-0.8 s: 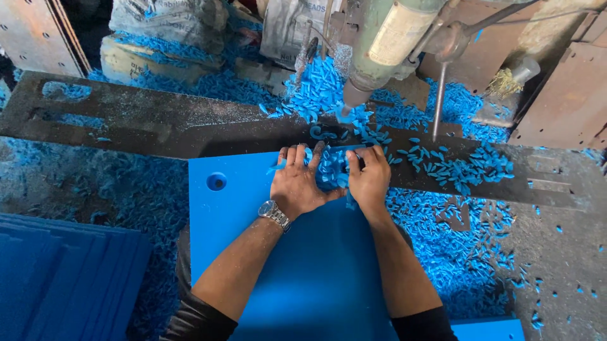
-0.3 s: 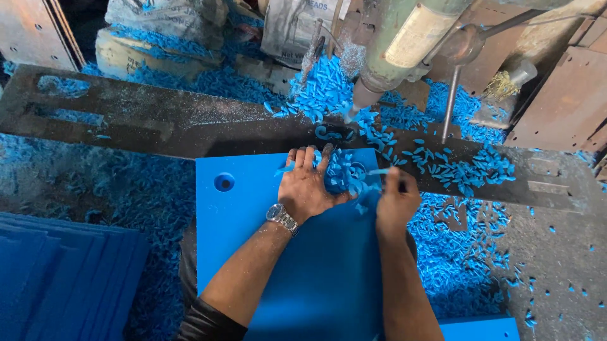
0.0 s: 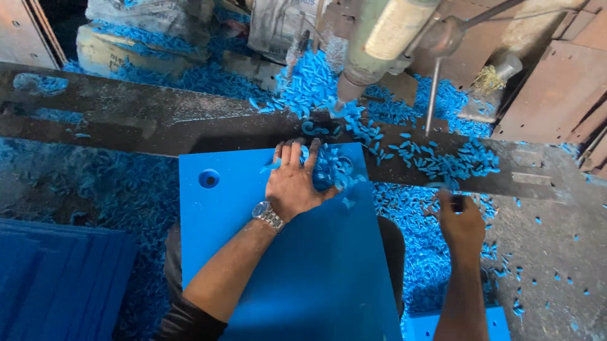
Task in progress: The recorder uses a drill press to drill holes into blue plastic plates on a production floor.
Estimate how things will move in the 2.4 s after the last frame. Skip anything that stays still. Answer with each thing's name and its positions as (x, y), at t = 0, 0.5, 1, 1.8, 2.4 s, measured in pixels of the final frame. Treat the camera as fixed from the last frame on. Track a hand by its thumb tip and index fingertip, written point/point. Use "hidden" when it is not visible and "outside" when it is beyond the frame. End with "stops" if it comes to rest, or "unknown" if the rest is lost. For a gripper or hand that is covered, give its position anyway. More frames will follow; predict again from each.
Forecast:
left hand: (338, 191)/(320, 144) (426, 275)/(425, 253) (344, 192)/(337, 189) (332, 183)/(329, 189) (353, 170)/(346, 169)
right hand: (447, 191)/(449, 203) (414, 177)/(418, 173) (359, 167)/(363, 166) (345, 176)/(349, 184) (418, 220)/(424, 222)

